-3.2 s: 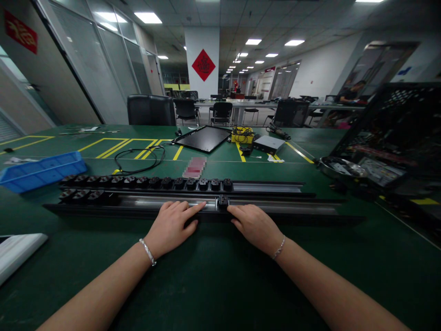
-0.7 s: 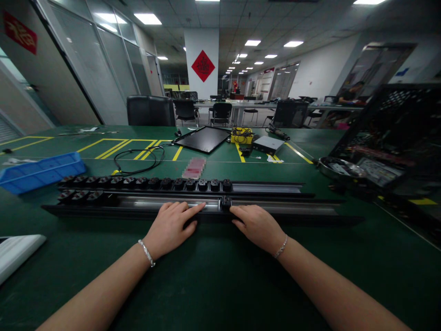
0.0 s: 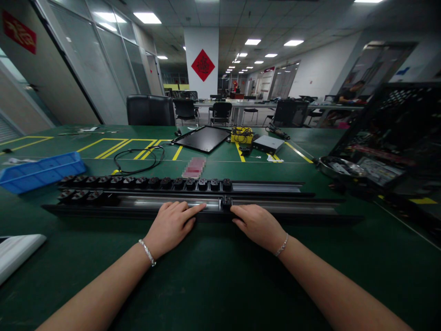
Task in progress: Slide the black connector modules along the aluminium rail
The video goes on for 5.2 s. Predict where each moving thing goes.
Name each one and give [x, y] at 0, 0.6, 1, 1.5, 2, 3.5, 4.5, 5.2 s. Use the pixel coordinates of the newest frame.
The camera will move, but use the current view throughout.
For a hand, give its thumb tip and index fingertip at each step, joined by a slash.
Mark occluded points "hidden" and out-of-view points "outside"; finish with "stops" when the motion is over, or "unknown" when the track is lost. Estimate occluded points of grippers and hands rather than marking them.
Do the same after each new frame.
black connector module: [226, 202] [227, 202] [228, 203] [229, 203] [230, 202] [236, 202] [239, 203] [240, 203]
right hand: [235, 221]/[231, 214] [238, 220]/[232, 213] [238, 220]/[233, 214] [238, 220]/[235, 215] [239, 220]/[237, 216] [245, 219]/[241, 214] [248, 219]/[244, 212] [251, 220]/[245, 212]

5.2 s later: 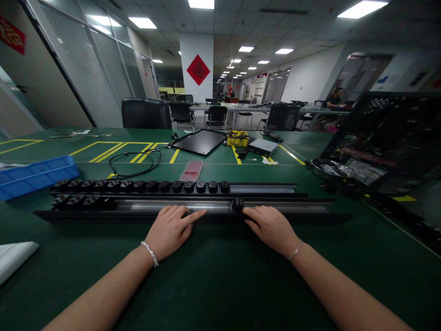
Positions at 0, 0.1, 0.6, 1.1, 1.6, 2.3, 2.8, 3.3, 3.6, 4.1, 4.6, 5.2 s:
black connector module: [238, 204] [239, 204] [241, 205] [243, 204] [244, 205] [247, 205] [247, 205] [248, 204] stops
right hand: [249, 221]/[243, 213] [248, 221]/[243, 213] [253, 221]/[246, 212] [253, 220]/[247, 213] [256, 220]/[250, 213] [256, 221]/[251, 214] [259, 220]/[252, 213] [260, 220]/[253, 212] stops

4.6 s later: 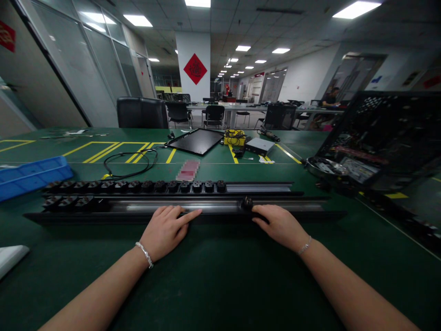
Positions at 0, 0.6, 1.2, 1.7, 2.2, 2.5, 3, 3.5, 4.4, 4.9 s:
black connector module: [247, 204] [248, 204] [248, 204] [248, 204] [250, 204] [252, 203] [254, 204] [256, 203] stops
right hand: [256, 219]/[251, 214] [256, 219]/[251, 214] [256, 219]/[252, 215] [258, 219]/[252, 214] [259, 219]/[253, 214] [259, 219]/[257, 216] [264, 218]/[257, 212] [264, 218]/[260, 213] [264, 218]/[262, 215] [264, 219]/[263, 216]

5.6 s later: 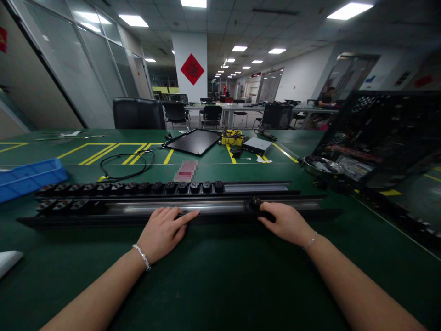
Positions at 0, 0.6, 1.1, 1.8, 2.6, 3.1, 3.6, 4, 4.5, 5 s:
black connector module: [255, 203] [256, 203] [256, 204] [260, 204] [260, 204] [261, 204] stops
right hand: [262, 218]/[261, 215] [262, 218]/[261, 215] [267, 218]/[261, 213] [267, 218]/[264, 214] [269, 217]/[264, 214] [268, 214]/[267, 215] [258, 202]/[263, 192] [256, 202]/[259, 197] stops

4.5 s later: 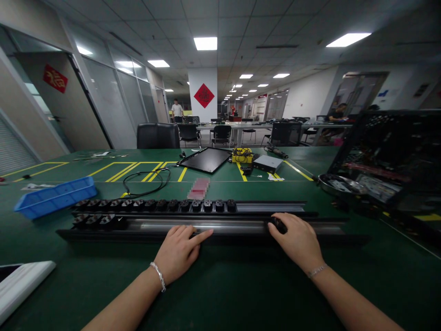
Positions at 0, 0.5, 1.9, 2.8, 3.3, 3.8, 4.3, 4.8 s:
black connector module: [277, 223] [278, 224] [281, 223] [285, 223] stops
right hand: [271, 224]/[272, 217] [273, 224]/[273, 218] [276, 223]/[275, 215] [277, 224]/[282, 214] [277, 223]/[283, 213] stops

